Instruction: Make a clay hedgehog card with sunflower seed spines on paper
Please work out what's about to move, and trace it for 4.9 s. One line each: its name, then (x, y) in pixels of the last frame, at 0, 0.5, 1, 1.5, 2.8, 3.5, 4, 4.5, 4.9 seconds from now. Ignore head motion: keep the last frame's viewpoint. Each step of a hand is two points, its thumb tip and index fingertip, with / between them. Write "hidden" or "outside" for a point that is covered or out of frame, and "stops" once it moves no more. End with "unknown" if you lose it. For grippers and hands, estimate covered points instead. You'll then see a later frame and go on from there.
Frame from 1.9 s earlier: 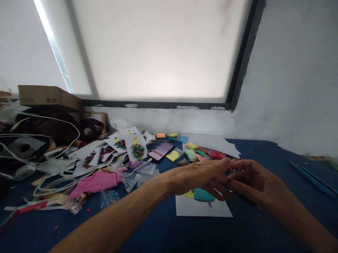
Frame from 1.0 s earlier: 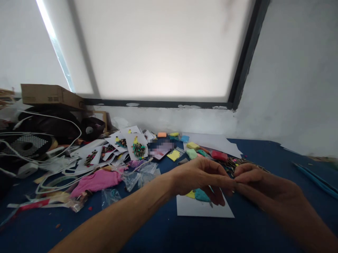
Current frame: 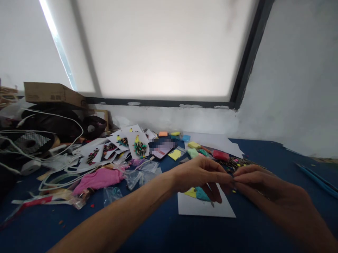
white card with clay hedgehog: (204, 201) (204, 201) (199, 195) stops
small dark clay strip: (232, 181) (208, 200) (205, 201) hidden hidden (204, 202) (203, 202) (203, 201) hidden
left hand: (238, 179)/(234, 188) (187, 174)/(195, 177) (188, 174)/(194, 179) (188, 174)/(194, 179) (189, 176)/(194, 180) (186, 177)/(191, 180) (187, 178)/(191, 180) (190, 179)/(192, 180) (190, 179)/(192, 180)
right hand: (235, 183)/(234, 185) (211, 200)/(209, 204) (208, 201)/(206, 205) (206, 200)/(205, 206) (225, 218)/(203, 203) (212, 212)/(205, 208) (211, 215)/(204, 209) (208, 217)/(204, 209) (216, 218)/(203, 206)

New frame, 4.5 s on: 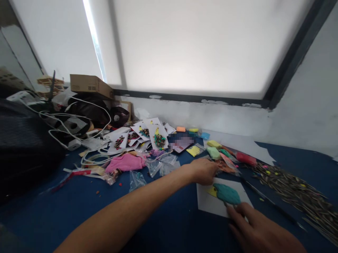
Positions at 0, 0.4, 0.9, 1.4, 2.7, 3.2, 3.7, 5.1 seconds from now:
left hand: (210, 179)/(213, 181) (211, 179)/(212, 181) (210, 180)/(212, 181) (211, 179)/(213, 181) (202, 168)/(216, 162) (207, 168)/(211, 157) (211, 172)/(210, 159) (209, 170)/(208, 162)
right hand: (235, 222)/(226, 212) (246, 224)/(227, 209) (236, 221)/(226, 208) (236, 223)/(226, 206) (241, 188)/(245, 199) (244, 185)/(236, 185) (246, 190)/(238, 191) (248, 192)/(237, 191)

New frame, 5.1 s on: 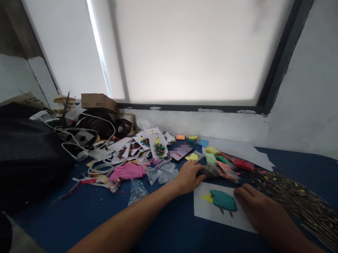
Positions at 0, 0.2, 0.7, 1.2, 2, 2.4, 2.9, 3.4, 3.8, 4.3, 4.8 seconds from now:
left hand: (205, 177)/(205, 169) (205, 177)/(205, 169) (204, 178)/(208, 169) (208, 177)/(208, 170) (209, 175)/(206, 165) (207, 177)/(207, 167) (208, 180)/(206, 171) (205, 174)/(208, 165) (220, 174)/(225, 173) (220, 169)/(221, 173) (234, 168)/(231, 167)
right hand: (243, 198)/(234, 197) (243, 199)/(233, 197) (244, 198)/(234, 197) (242, 198)/(233, 196) (242, 190)/(232, 188) unknown

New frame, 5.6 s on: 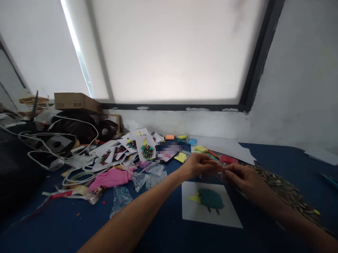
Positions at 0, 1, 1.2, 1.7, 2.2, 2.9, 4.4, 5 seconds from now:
bag of orange clay: (219, 168) (214, 174) stops
bag of dark clay: hidden (201, 169) (200, 168) (210, 162) (216, 167) (214, 168) (212, 166) (211, 171)
left hand: (220, 167)/(219, 166) (198, 166)/(199, 165) (198, 172)/(201, 165) (211, 170)/(216, 157) (217, 168)/(218, 166) (220, 169)/(215, 168) (208, 160)/(210, 158) (228, 163)/(226, 167)
right hand: (223, 170)/(222, 177) (235, 177)/(226, 179) (235, 176)/(223, 176) (223, 167)/(218, 171) (221, 167)/(221, 175) (220, 173)/(218, 174) (221, 171)/(219, 169) (224, 163)/(218, 163)

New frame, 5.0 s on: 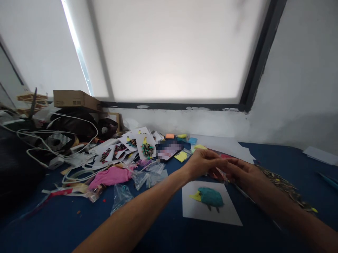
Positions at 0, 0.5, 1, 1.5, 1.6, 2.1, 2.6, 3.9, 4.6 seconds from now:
white card with clay hedgehog: (209, 201) (209, 201) (209, 201) (209, 201) (209, 201) (209, 201) (197, 203) (190, 203) (194, 204)
bag of dark clay: (211, 169) (213, 169) (200, 167) stops
tiny dark clay ball: hidden hidden hidden hidden hidden (211, 182) hidden hidden (188, 194)
left hand: (229, 161)/(226, 166) (226, 160)/(219, 166) (214, 167)/(204, 182) (219, 180)/(219, 193) (217, 177)/(221, 194) (199, 181)/(205, 181) (184, 194)/(194, 184) stops
right hand: (224, 161)/(219, 162) (225, 162)/(222, 165) (219, 170)/(217, 176) (211, 183)/(211, 180) (210, 183)/(211, 180) (213, 184)/(210, 187) (199, 190)/(197, 196) (200, 195)/(186, 195) (208, 192)/(189, 187)

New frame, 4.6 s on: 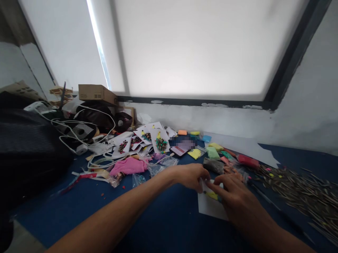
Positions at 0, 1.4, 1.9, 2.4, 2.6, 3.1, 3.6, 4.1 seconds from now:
white card with clay hedgehog: (211, 202) (225, 201) (225, 201) (224, 204) stops
left hand: (201, 193)/(209, 185) (208, 181)/(211, 182) stops
right hand: (227, 193)/(205, 185) (246, 197)/(245, 207) (247, 197)/(242, 203) (270, 187)/(261, 190) (268, 190)/(264, 194) (268, 188)/(262, 189) (258, 181)/(253, 185) (260, 184)/(252, 182)

